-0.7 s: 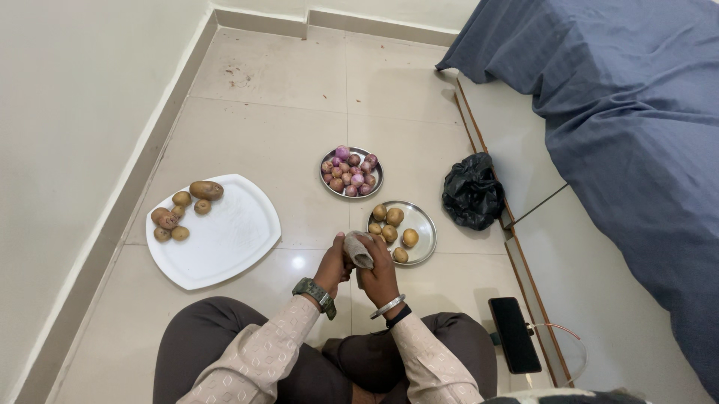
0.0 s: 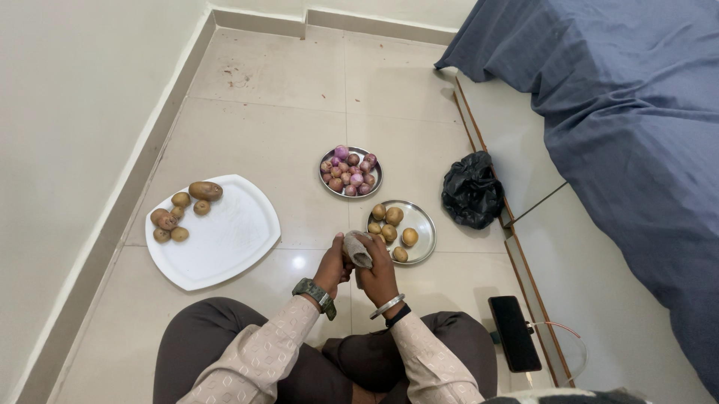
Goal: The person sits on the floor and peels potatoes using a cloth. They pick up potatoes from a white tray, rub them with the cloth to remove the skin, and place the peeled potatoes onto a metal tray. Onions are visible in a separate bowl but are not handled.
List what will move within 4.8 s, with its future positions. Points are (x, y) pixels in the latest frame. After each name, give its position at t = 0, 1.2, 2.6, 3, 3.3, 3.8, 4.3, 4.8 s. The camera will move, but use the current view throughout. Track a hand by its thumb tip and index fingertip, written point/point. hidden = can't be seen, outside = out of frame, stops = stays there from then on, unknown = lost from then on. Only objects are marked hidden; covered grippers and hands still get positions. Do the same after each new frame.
grey cloth: (358, 250) (360, 242) (393, 254) (376, 233) (376, 232) (379, 223) (376, 216) (373, 214)
yellow-brown potato: (346, 258) (351, 250) (384, 258) (372, 243) (365, 234) (366, 221) (357, 211) (356, 214)
left hand: (339, 234)/(350, 255) (342, 234)/(352, 254) (375, 241)/(386, 257) (367, 230)/(378, 243) (357, 221)/(368, 227) (359, 209)/(366, 212) (354, 205)/(356, 202) (352, 206)/(354, 204)
right hand: (364, 263)/(356, 235) (363, 252)/(356, 229) (394, 253)/(390, 235) (381, 244)/(371, 221) (376, 237)/(373, 218) (378, 223)/(377, 208) (374, 214)/(370, 208) (371, 215)/(367, 207)

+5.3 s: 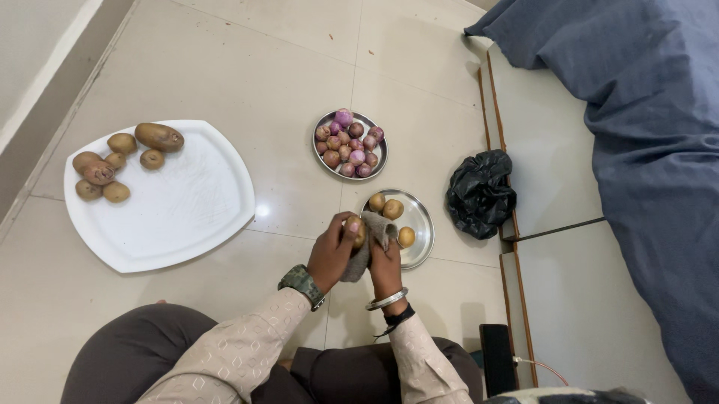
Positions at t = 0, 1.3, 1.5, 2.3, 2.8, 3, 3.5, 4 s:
grey cloth: (375, 235) (350, 244) (371, 234) (357, 239) (361, 239) (357, 239) (354, 239) (351, 240)
yellow-brown potato: (355, 232) (340, 222) (353, 239) (341, 228) (341, 227) (341, 226) stops
right hand: (372, 236)/(370, 224) (357, 254)/(352, 223) (367, 240)/(367, 218) (359, 247)/(355, 222) (360, 245)/(359, 224) (362, 249)/(356, 219) (359, 247)/(355, 218) (360, 255)/(353, 221)

